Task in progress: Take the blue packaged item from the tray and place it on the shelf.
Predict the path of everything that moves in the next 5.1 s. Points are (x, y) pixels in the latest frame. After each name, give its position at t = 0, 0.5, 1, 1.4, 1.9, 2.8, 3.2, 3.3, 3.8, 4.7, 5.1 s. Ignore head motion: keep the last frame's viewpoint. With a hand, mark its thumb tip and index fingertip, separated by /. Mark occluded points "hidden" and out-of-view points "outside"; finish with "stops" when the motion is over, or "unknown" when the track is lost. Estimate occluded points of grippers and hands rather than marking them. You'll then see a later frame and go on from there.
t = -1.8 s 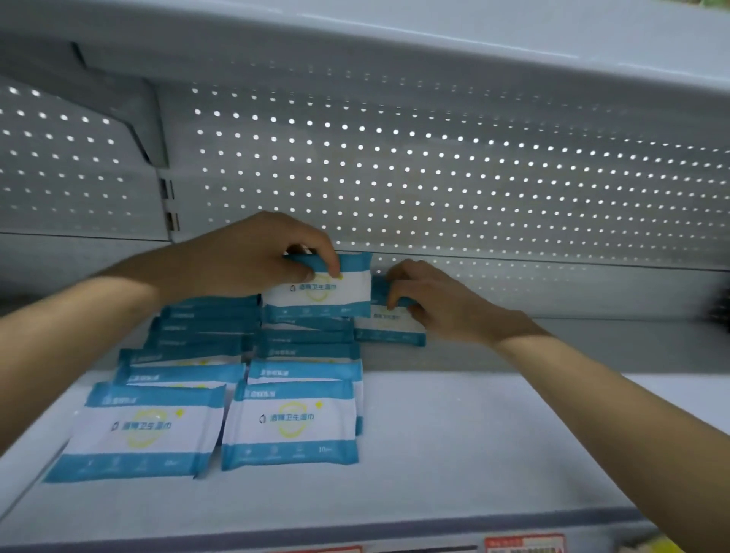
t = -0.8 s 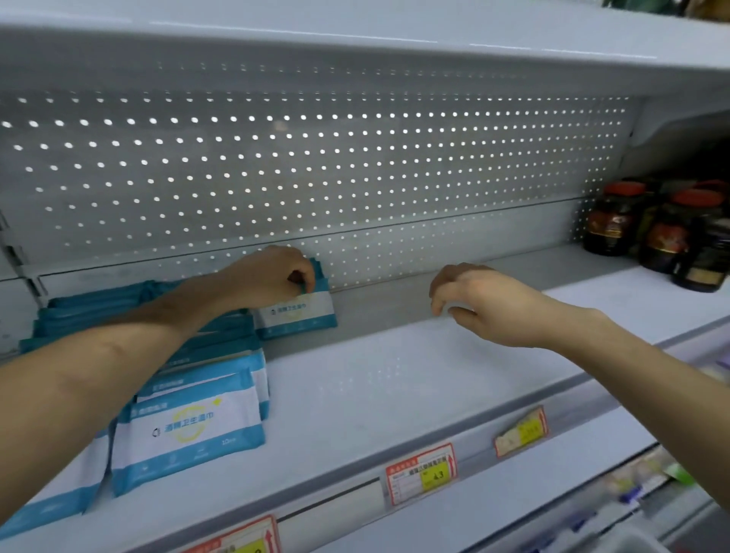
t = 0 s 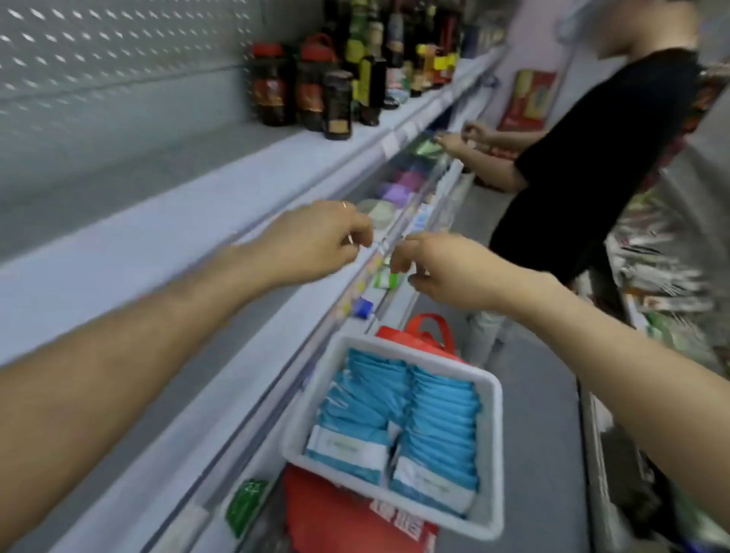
blue and white wet wipes pack: (348, 448) (348, 448) (348, 448) (351, 450) (352, 452) (354, 455) (355, 454) (354, 454) (356, 402) outside outside
blue and white wet wipes pack: (435, 483) (435, 483) (435, 483) (424, 473) (433, 473) (443, 469) (443, 467) (442, 466) (433, 411) (28, 195) outside
left hand: (354, 262)/(369, 258) (359, 409)/(371, 411) (347, 436)/(358, 437) (345, 431)/(357, 433) (344, 434)/(357, 440) (348, 443)/(358, 450) (346, 448)/(352, 460) (343, 451)/(348, 465) (333, 389)/(346, 402) outside unknown
right hand: (422, 288)/(400, 281) (451, 472)/(433, 461) (449, 485)/(428, 477) (440, 500)/(423, 505) (468, 478)/(436, 476) (471, 474)/(443, 467) (469, 469)/(442, 465) (467, 469)/(440, 465) (464, 406)/(431, 406) (71, 168)/(13, 193) outside

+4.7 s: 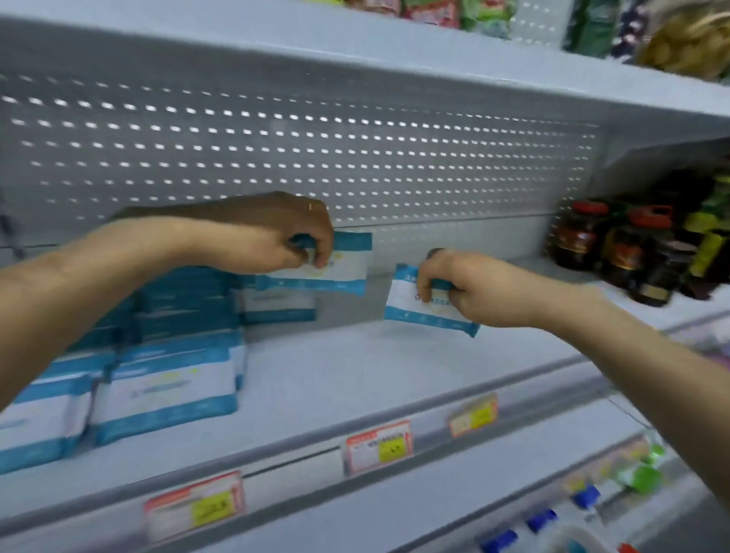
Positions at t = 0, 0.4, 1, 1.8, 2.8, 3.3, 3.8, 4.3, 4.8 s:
blue and white wet wipes pack: (318, 262) (250, 265) (156, 269) (282, 312) hidden hidden hidden hidden hidden
blue and white wet wipes pack: (433, 302) (296, 304) (282, 304) hidden hidden hidden hidden hidden hidden
right hand: (460, 292)/(427, 298) (324, 292)/(289, 304) (292, 298)/(268, 303) (415, 304)/(391, 308) (560, 360)/(535, 357) outside/(721, 552) outside outside outside

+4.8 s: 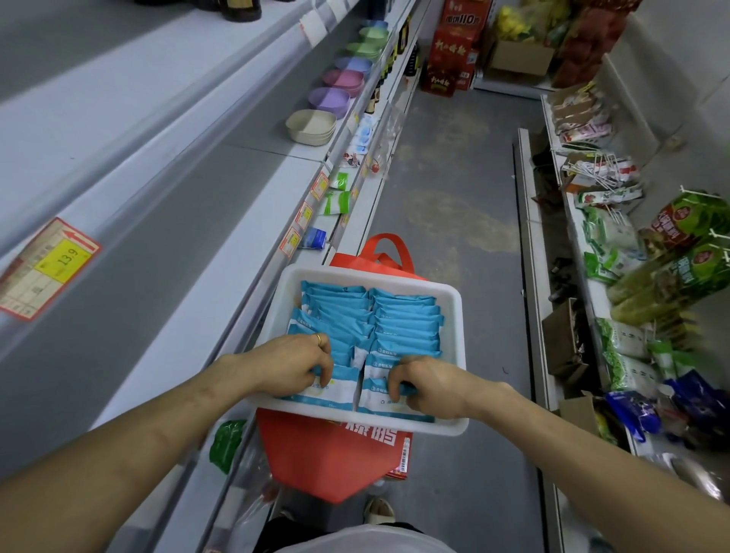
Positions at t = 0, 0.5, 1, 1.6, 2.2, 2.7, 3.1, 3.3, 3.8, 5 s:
blue and white wet wipes pack: (321, 387) (321, 386) (312, 381) (199, 157) outside hidden hidden hidden hidden hidden
blue and white wet wipes pack: (396, 396) (397, 395) (395, 385) (312, 151) outside outside hidden hidden outside hidden
left hand: (312, 374)/(327, 384) (304, 381)/(325, 395) (304, 374)/(327, 380) (174, 153)/(218, 149) outside unknown
right hand: (414, 397)/(396, 397) (412, 400)/(392, 399) (422, 377)/(390, 380) (358, 146)/(316, 155) outside outside outside outside outside (418, 348)/(397, 347)

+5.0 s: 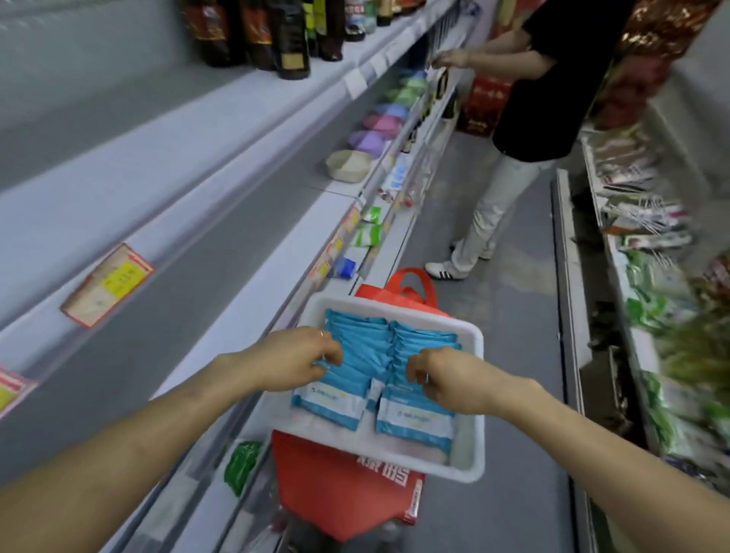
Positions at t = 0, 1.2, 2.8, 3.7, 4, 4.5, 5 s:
blue and white wet wipes pack: (332, 399) (329, 410) (287, 227) hidden hidden outside outside
blue and white wet wipes pack: (415, 418) (409, 427) (382, 204) outside outside outside hidden
left hand: (324, 367)/(340, 361) (325, 401)/(327, 408) (266, 216)/(306, 223) unknown
right hand: (435, 385)/(414, 382) (420, 417)/(408, 406) (420, 196)/(379, 206) outside outside outside outside

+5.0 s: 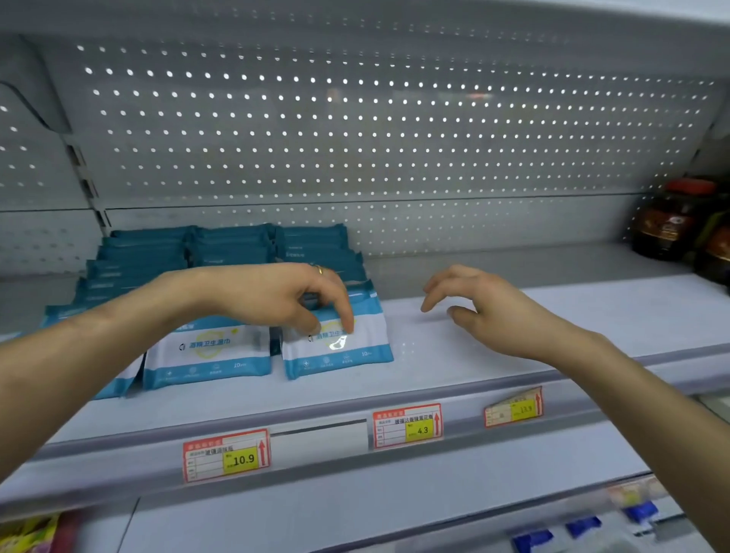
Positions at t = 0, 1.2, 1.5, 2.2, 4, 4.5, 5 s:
blue and white wet wipes pack: outside outside outside outside (437, 208) (380, 219) (381, 221)
blue and white wet wipes pack: outside outside outside outside (625, 290) (528, 268) (481, 258)
left hand: (322, 331)/(353, 330) outside outside outside (425, 201)/(447, 214) (373, 220)/(387, 222) (376, 222)/(388, 223)
right hand: (454, 310)/(427, 312) outside outside outside (669, 297)/(633, 298) (558, 269)/(525, 274) (513, 257)/(483, 265)

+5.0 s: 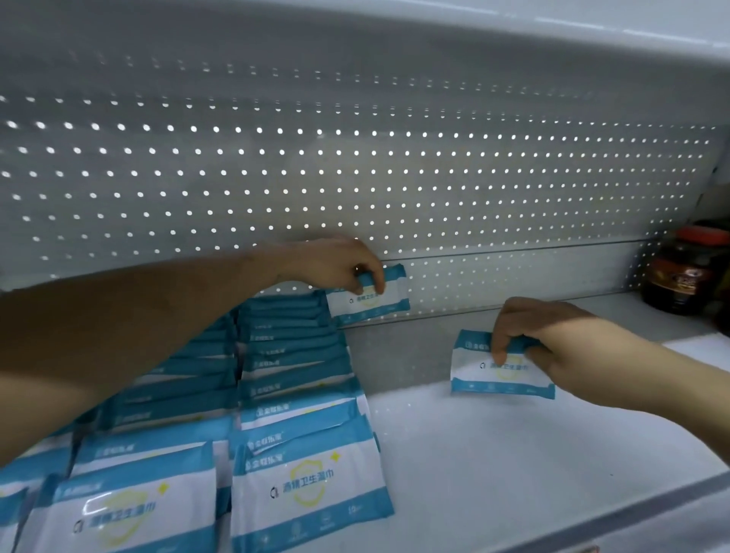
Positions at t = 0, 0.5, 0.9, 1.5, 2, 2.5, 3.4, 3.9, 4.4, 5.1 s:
blue and white wet wipes pack: (503, 365) (498, 363) (480, 356) (405, 310) (368, 310) (368, 310) (420, 361) hidden hidden hidden
left hand: (361, 290)/(376, 290) (358, 301)/(377, 307) (353, 269)/(375, 278) (295, 249)/(329, 256) (282, 260)/(314, 267) (295, 271)/(326, 275) outside outside outside outside
right hand: (536, 345)/(500, 360) (530, 345)/(494, 357) (506, 333)/(477, 352) (427, 296)/(400, 309) (394, 295)/(363, 307) (416, 301)/(380, 303) outside outside outside outside

